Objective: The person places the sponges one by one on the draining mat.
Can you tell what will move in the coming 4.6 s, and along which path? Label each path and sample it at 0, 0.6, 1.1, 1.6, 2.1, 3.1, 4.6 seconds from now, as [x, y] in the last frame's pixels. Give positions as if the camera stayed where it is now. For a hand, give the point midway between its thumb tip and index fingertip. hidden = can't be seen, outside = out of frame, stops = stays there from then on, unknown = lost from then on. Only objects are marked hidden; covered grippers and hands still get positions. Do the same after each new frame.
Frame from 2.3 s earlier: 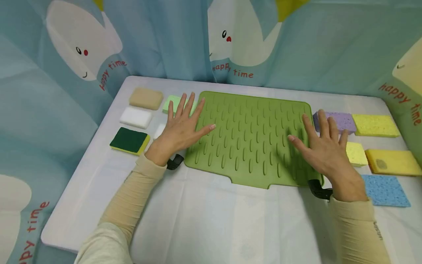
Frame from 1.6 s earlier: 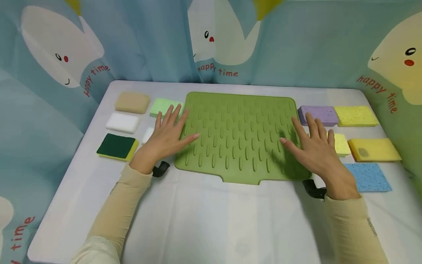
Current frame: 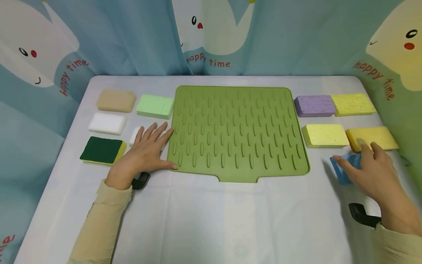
blue sponge: [356, 168] [356, 168] [360, 167] [353, 155] [317, 142] [269, 137] [211, 144]
right hand: [360, 149] [365, 163] [369, 162] [361, 148] [321, 135] [272, 134] [212, 147]

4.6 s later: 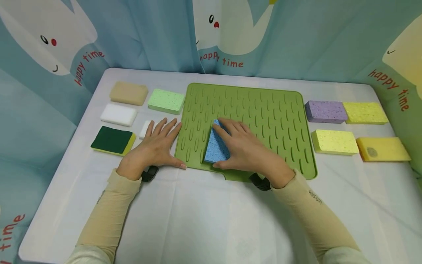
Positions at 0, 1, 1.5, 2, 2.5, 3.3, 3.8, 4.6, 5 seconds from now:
blue sponge: [220, 142] [195, 144] stops
right hand: [222, 145] [196, 147] [195, 147] [209, 139] [249, 132] [309, 127] [333, 130] stops

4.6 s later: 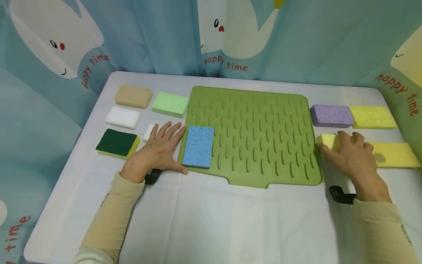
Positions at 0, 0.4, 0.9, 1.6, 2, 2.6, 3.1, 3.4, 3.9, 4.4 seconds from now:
pale yellow sponge: [340, 146] [340, 144] [327, 136] [312, 134] [294, 138] [274, 141] [257, 143] [248, 145] [236, 146] [229, 148]
right hand: [339, 139] [339, 137] [323, 136] [312, 136] [293, 140] [273, 144] [256, 147] [247, 151] [238, 150] [230, 152]

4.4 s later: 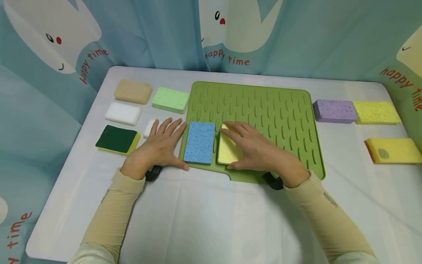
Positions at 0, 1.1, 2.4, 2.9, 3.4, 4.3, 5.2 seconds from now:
right hand: [232, 149] [231, 149] [298, 129] [333, 134] [363, 138] [400, 147] [400, 149]

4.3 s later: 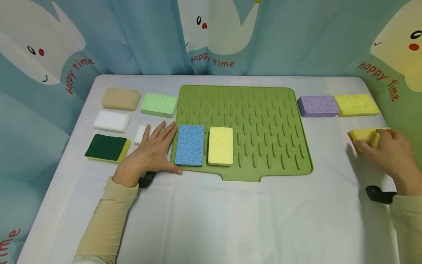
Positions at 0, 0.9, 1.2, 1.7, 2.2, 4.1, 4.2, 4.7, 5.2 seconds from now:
golden yellow sponge with gray spot: [375, 141] [375, 140] [374, 140] [373, 140] [367, 136] [334, 132] [330, 131] [319, 129] [309, 129]
right hand: [379, 136] [380, 139] [381, 137] [380, 136] [374, 132] [334, 132] [331, 133] [321, 132] [310, 132]

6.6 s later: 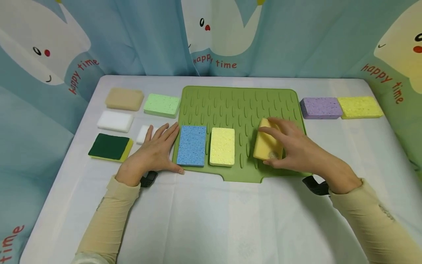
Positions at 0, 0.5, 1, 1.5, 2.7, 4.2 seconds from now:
golden yellow sponge with gray spot: [269, 141] [255, 148] [251, 150] stops
right hand: [271, 145] [256, 152] [254, 153] [252, 154] [303, 114] [325, 100]

